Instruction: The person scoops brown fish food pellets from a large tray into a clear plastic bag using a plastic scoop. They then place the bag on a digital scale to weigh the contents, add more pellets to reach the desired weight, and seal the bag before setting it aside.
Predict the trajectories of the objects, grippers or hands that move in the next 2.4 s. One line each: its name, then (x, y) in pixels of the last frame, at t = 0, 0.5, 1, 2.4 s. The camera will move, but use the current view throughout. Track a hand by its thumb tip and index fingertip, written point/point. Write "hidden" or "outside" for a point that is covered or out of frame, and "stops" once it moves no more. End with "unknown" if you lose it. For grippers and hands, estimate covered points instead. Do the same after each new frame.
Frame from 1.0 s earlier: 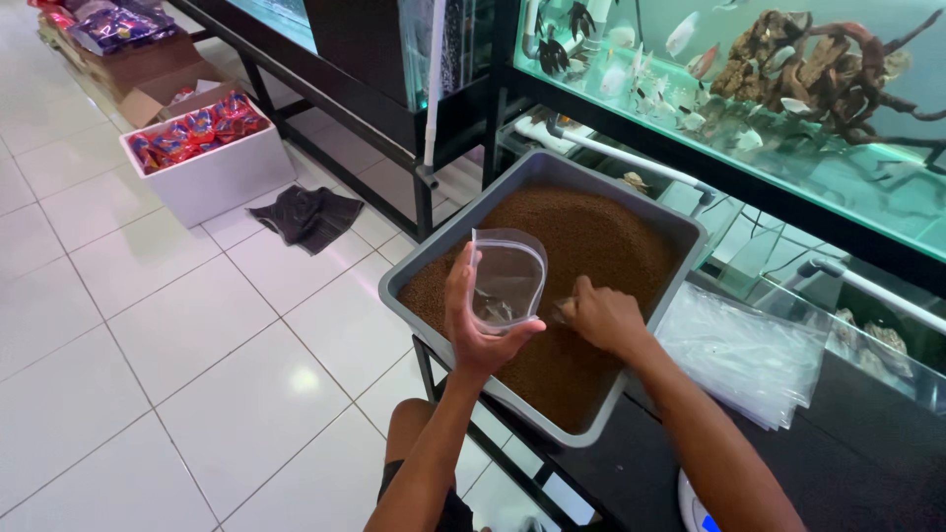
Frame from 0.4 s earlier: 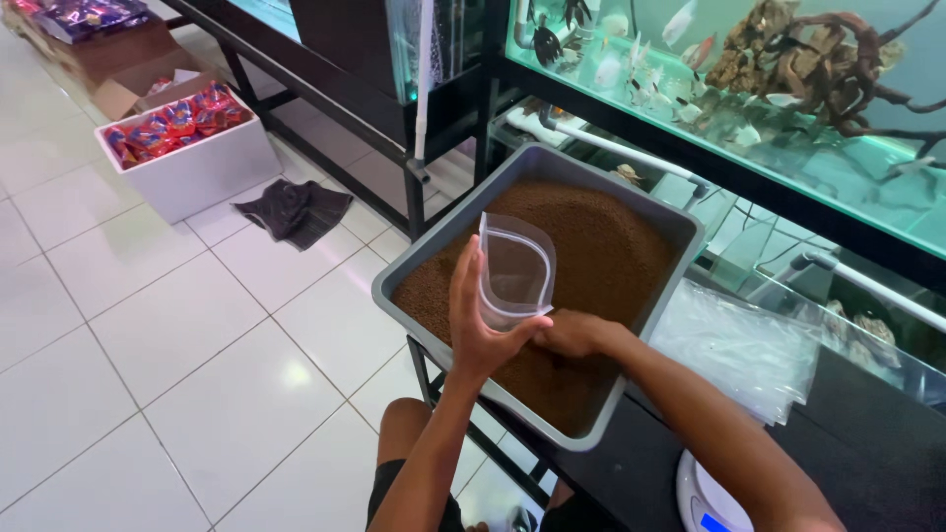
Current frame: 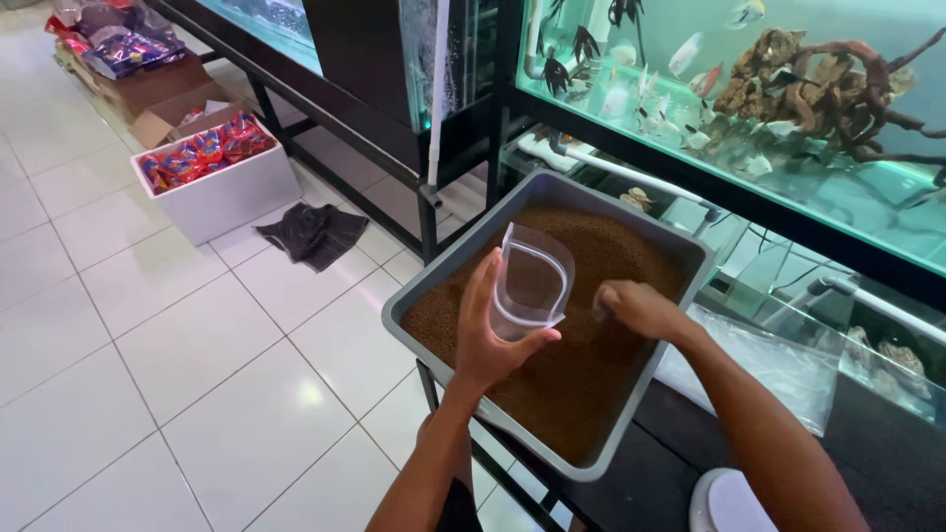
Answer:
clear plastic zip bag: (529, 287) (553, 293) stops
clear plastic scoop with blue handle: (603, 306) (645, 238) stops
left hand: (561, 343)/(496, 259) (595, 331)/(563, 244) (579, 333)/(519, 250) (585, 339)/(535, 261)
right hand: (598, 292)/(592, 310) (673, 202)/(654, 228) (676, 235)/(676, 220) (680, 201)/(662, 224)

